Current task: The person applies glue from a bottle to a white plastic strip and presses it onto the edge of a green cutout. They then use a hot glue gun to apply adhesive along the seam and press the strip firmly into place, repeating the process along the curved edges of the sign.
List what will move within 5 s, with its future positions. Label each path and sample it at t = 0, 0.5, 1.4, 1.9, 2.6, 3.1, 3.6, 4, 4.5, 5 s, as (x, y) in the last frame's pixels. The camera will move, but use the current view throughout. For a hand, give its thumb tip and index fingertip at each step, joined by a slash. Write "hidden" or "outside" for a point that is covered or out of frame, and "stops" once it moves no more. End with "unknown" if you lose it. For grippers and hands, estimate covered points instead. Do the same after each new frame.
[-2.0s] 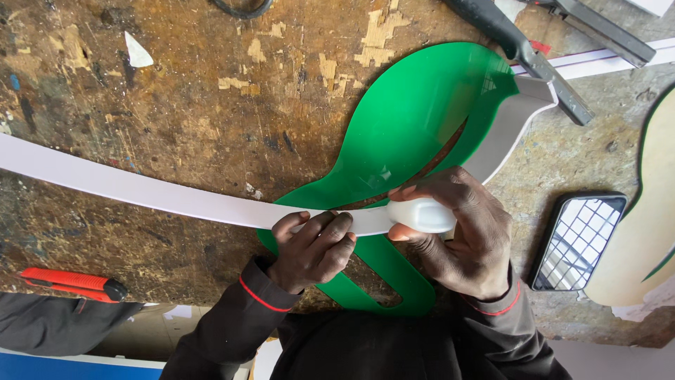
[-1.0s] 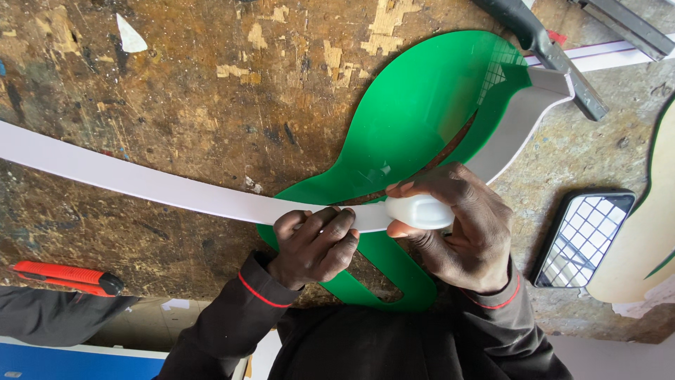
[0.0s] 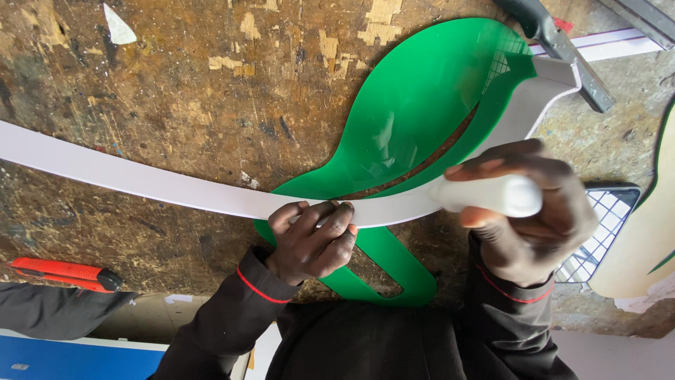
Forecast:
white glue bottle: (490, 195) (588, 159) outside outside outside outside stops
long white plastic strip: (243, 203) (235, 209) (238, 224) (243, 223) (247, 237) (243, 224) (234, 215) (234, 219) (231, 236) (232, 235)
left hand: (348, 225)/(355, 233) (352, 215)/(344, 245) (357, 212)/(348, 246) (362, 212)/(350, 241) (367, 221)/(357, 245) (361, 217)/(355, 240) (355, 215)/(350, 238) stops
right hand: (473, 214)/(492, 174) (559, 180)/(619, 158) outside outside outside (666, 222)/outside (540, 283)/(600, 276) (361, 150)/(365, 125) (387, 189)/(374, 170) (357, 242)/(357, 221)

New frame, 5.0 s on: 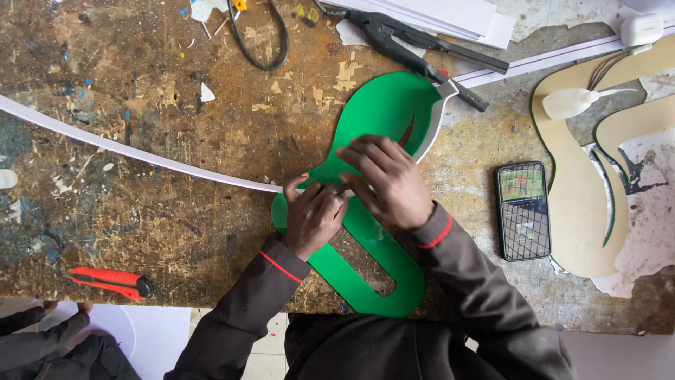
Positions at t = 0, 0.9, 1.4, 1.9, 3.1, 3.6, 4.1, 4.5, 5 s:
black corded heating tongs: (401, 40) (401, 40) (401, 40) (406, 42) (508, 151) (428, 170) (415, 216) (419, 214) (409, 205)
long white plastic strip: (262, 187) (266, 188) (263, 189) (260, 191) (265, 192) (267, 190) (267, 187) (271, 192) (274, 194)
left hand: (344, 191)/(339, 204) (350, 194)/(344, 203) (347, 194)/(342, 206) (346, 196)/(337, 211) (352, 194)/(345, 203) (343, 197)/(349, 200) (346, 193)/(342, 201) (341, 199)/(350, 200) (351, 201)/(352, 199)
right hand: (341, 173)/(339, 157) (417, 170)/(443, 132) (442, 149)/(462, 119) (391, 71)/(393, 22) (473, 179)/(461, 88) (420, 207)/(414, 140) (374, 255)/(383, 190) (389, 256)/(392, 184) (377, 248)/(396, 175)

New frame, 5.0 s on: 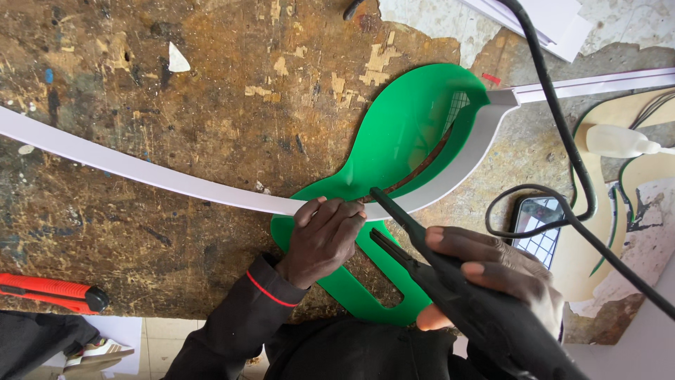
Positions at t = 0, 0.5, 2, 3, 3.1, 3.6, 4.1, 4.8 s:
black corded heating tongs: (475, 303) (457, 302) (512, 362) (460, 330) (460, 324) (442, 311) (433, 309) (444, 303)
right hand: (416, 328)/(468, 268) (406, 302)/(437, 259) (417, 319)/(481, 295) (399, 301)/(436, 275) (396, 296)/(435, 272) (387, 289)/(422, 263) (397, 282)/(410, 256) (391, 291)/(433, 257)

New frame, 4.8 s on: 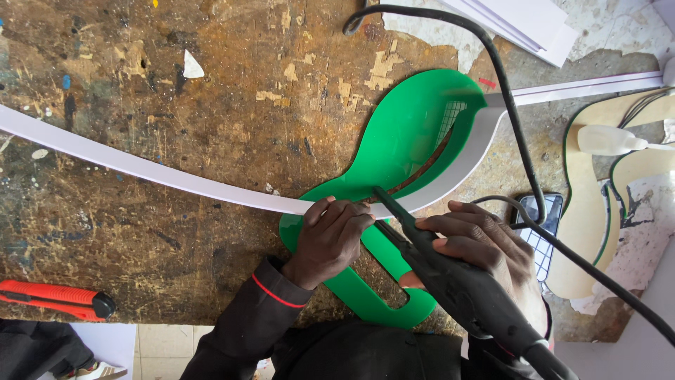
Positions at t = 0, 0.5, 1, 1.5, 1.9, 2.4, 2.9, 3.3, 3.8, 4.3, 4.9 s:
black corded heating tongs: (459, 283) (453, 299) (454, 294) (449, 297) (452, 293) (452, 295) (457, 299) (460, 298) (458, 288) (453, 290) (452, 296)
right hand: (402, 283)/(443, 246) (398, 287)/(436, 261) (407, 278)/(433, 255) (401, 286)/(432, 259) (390, 296)/(429, 253) (391, 307)/(429, 255) (390, 319)/(430, 255) (421, 343)/(425, 252) (450, 352)/(428, 244) (442, 334)/(428, 248) (433, 345)/(423, 253)

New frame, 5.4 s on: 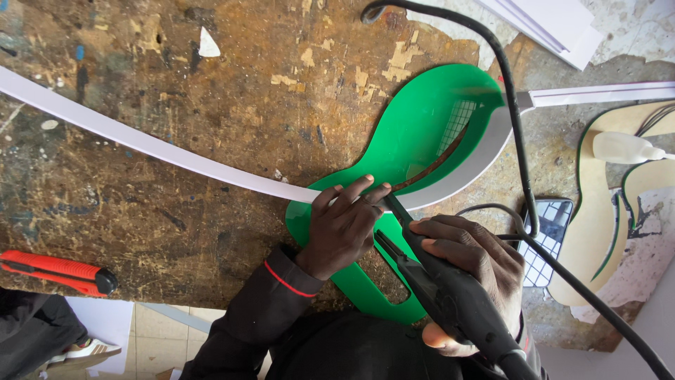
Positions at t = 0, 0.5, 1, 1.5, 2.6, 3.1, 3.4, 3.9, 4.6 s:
black corded heating tongs: (454, 293) (457, 299) (446, 299) (447, 280) (452, 276) (456, 272) (455, 274) stops
left hand: (362, 211)/(376, 220) (361, 210)/(377, 216) (371, 207)/(378, 216) (381, 208)/(380, 201) (357, 208)/(388, 197) stops
right hand: (434, 344)/(429, 250) (424, 351)/(423, 254) (422, 344)/(414, 266) (410, 326)/(419, 259) (420, 286)/(419, 252) (400, 287)/(428, 241) (403, 286)/(428, 244) (399, 281)/(429, 242) (394, 274)/(431, 243)

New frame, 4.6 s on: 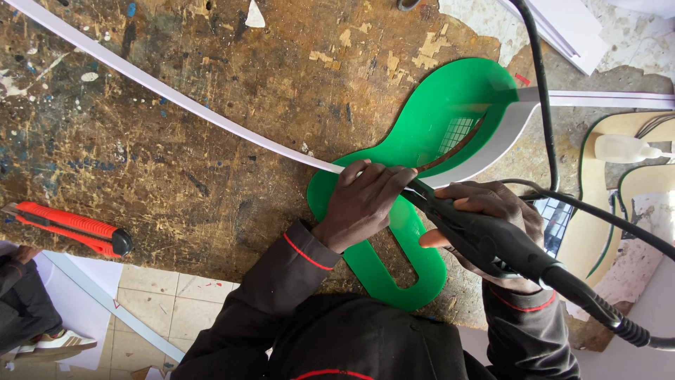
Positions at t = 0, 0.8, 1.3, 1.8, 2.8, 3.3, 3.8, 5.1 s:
black corded heating tongs: (485, 239) (483, 240) (479, 233) (609, 25) hidden hidden hidden hidden
long white plastic strip: (312, 161) (319, 148) (327, 110) (334, 113) (314, 148) (320, 153) (357, 126) (394, 136)
green acrylic cutout: (395, 154) (395, 154) (395, 154) (395, 154) (380, 207) (372, 207) (369, 206) (370, 216)
left hand: (381, 184)/(414, 173) (386, 180)/(413, 170) (393, 173)/(396, 173) (384, 163)/(402, 166) (361, 196)/(380, 188) (368, 188)/(388, 189) (377, 172)/(384, 182) (397, 179)/(401, 189)
right hand: (420, 238)/(462, 205) (419, 245)/(459, 205) (427, 241)/(460, 205) (665, 7)/(662, 35) (431, 166)/(442, 129) (416, 192)/(405, 191) (421, 191)/(407, 193) (411, 196)/(413, 181)

